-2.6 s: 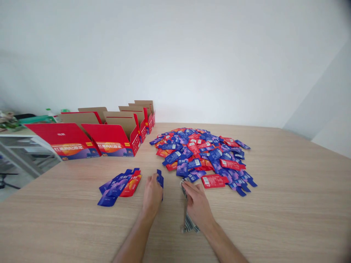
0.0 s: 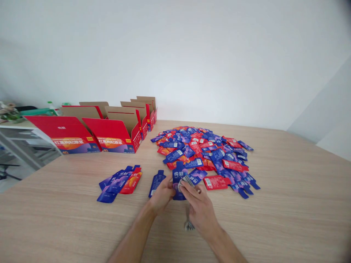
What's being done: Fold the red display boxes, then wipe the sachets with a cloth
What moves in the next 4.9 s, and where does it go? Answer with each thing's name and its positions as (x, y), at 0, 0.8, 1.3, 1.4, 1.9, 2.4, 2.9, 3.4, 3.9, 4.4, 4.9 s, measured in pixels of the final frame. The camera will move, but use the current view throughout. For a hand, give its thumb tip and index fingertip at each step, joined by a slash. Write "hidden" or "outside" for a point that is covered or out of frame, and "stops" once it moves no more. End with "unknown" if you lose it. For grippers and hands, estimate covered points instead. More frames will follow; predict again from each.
grey striped cloth: (189, 218) (196, 214) (194, 205) (198, 205) (193, 209) (192, 181) (191, 185) (199, 177) (192, 181) (192, 182) (191, 211)
blue sachet: (179, 181) (186, 197) (177, 187) (176, 185) (184, 185) (182, 182) (185, 184) (187, 191) (184, 197) (184, 200) (182, 197)
left hand: (178, 196)/(184, 172) (180, 206)/(194, 187) (173, 174)/(176, 173) (175, 176)/(178, 175) (179, 178)/(183, 175) (181, 193)/(183, 169) (184, 195)/(188, 174) (184, 203)/(187, 173) (187, 193)/(187, 177) (188, 196)/(190, 180) (184, 193)/(183, 178)
right hand: (196, 206)/(179, 186) (204, 197)/(189, 180) (198, 185)/(197, 176) (200, 183)/(195, 176) (196, 190)/(192, 179) (195, 200)/(182, 189) (198, 203)/(182, 191) (202, 195)/(192, 179) (196, 200)/(185, 182) (196, 199)/(185, 182) (198, 195)/(188, 180)

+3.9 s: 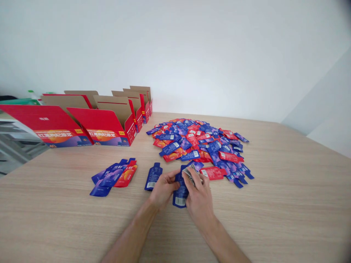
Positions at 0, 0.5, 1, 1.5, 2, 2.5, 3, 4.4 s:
grey striped cloth: (190, 173) (190, 174) (188, 202) (186, 214) (188, 214) (191, 211) (190, 212) (188, 219)
blue sachet: (181, 189) (181, 193) (181, 190) (161, 174) (151, 179) stops
blue sachet: (197, 165) (197, 165) (197, 165) (197, 165) (197, 165) (191, 174) (185, 178) (173, 181)
left hand: (184, 186)/(185, 169) (185, 188)/(187, 172) (181, 185)/(181, 170) (171, 181)/(176, 172) (169, 180)/(172, 173) (185, 180)/(184, 183) (177, 181)/(176, 172) (173, 165)/(176, 170)
right hand: (193, 191)/(182, 174) (194, 191)/(182, 174) (195, 187)/(185, 172) (191, 189)/(181, 177) (194, 188)/(185, 176) (198, 185)/(191, 174) (196, 185)/(189, 175) (183, 192)/(175, 183)

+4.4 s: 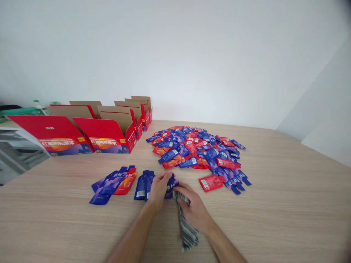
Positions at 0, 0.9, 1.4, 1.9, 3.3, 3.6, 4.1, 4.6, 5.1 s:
blue sachet: (141, 186) (141, 186) (141, 186) (141, 186) (141, 186) (141, 186) (134, 187) stops
blue sachet: (150, 186) (150, 186) (150, 186) (150, 186) (150, 186) (150, 186) (140, 193) (141, 189) (141, 189)
blue sachet: (171, 186) (182, 197) (179, 187) (175, 184) (175, 182) (165, 175) (154, 179) (156, 185) (156, 185)
red sachet: (173, 161) (173, 161) (173, 161) (173, 161) (173, 161) (173, 161) (173, 161) (175, 161) (177, 169)
left hand: (172, 172)/(174, 176) (181, 202)/(185, 174) (179, 186)/(181, 174) (173, 179)/(173, 173) (175, 182)/(173, 170) (165, 187)/(169, 170) (158, 186)/(158, 177) (169, 163)/(166, 162) (171, 170)/(169, 169)
right hand: (181, 199)/(173, 189) (186, 189)/(180, 180) (186, 191)/(178, 183) (187, 194)/(177, 185) (191, 190)/(182, 182) (189, 191)/(181, 183) (187, 192)/(179, 185) (187, 191)/(180, 185) (188, 191)/(181, 184)

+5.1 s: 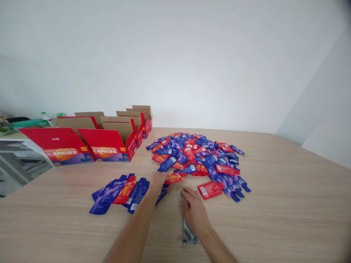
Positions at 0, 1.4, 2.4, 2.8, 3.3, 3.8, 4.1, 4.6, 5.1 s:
grey striped cloth: (188, 230) (185, 217) (182, 233) (191, 221) (183, 230) (181, 230) (181, 228) (183, 218) (181, 228)
red sachet: (175, 177) (174, 176) (176, 182) (176, 180) (178, 182) stops
left hand: (170, 178)/(167, 177) (174, 188)/(172, 172) (178, 192)/(175, 176) (176, 190)/(171, 173) (180, 194)/(177, 177) (180, 194)/(177, 178) (179, 193)/(176, 178) (178, 191)/(174, 176) (182, 196)/(180, 179)
right hand: (185, 199)/(179, 192) (188, 198)/(184, 187) (185, 195)/(180, 188) (192, 190)/(189, 185) (188, 200)/(180, 186) (186, 201)/(178, 188) (185, 200)/(177, 189) (192, 191)/(190, 182) (185, 194)/(179, 191)

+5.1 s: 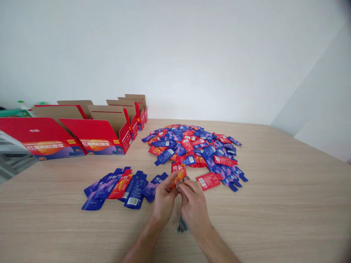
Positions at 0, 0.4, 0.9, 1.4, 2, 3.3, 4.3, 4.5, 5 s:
grey striped cloth: (182, 223) (185, 214) (189, 209) (188, 219) (187, 222) (194, 206) (187, 221) (192, 213) (190, 209)
red sachet: hidden (173, 179) hidden hidden (164, 182) (153, 193) stops
blue sachet: (188, 160) (188, 160) (188, 160) (188, 160) (188, 160) (183, 166) (180, 180) (183, 193) (179, 186)
left hand: (183, 190)/(180, 172) (183, 191)/(178, 171) (179, 193)/(178, 171) (174, 184)/(180, 176) (164, 186)/(168, 176) (178, 164)/(175, 164) (181, 183)/(184, 174) (185, 191)/(190, 181) (175, 185)/(176, 172)
right hand: (185, 188)/(179, 184) (186, 185)/(180, 182) (192, 179)/(190, 175) (185, 186)/(180, 181) (184, 188)/(180, 185) (194, 180)/(192, 177) (182, 188)/(176, 184) (188, 183)/(184, 179) (193, 180)/(190, 175)

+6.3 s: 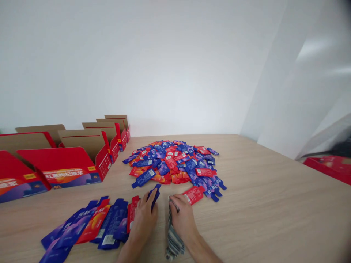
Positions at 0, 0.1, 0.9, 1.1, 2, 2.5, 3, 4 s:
grey striped cloth: (174, 235) (174, 238) (190, 229) (190, 227) (172, 242) (172, 238) (178, 231) (181, 230)
blue sachet: (154, 196) (153, 200) (127, 215) stops
red sachet: (193, 195) (193, 195) (189, 195) (186, 195) (163, 195) (162, 198) (164, 204) (166, 209)
left hand: (155, 204)/(157, 190) (153, 210)/(155, 194) (187, 203)/(192, 194) (189, 202)/(195, 199) (166, 212)/(160, 189) (163, 216)/(158, 189) (164, 220)/(163, 192) (163, 226)/(170, 201)
right hand: (172, 203)/(167, 200) (172, 203)/(166, 201) (188, 194)/(185, 192) (188, 194)/(186, 192) (167, 211)/(161, 207) (169, 207)/(164, 202) (176, 199)/(170, 195) (177, 200)/(170, 195)

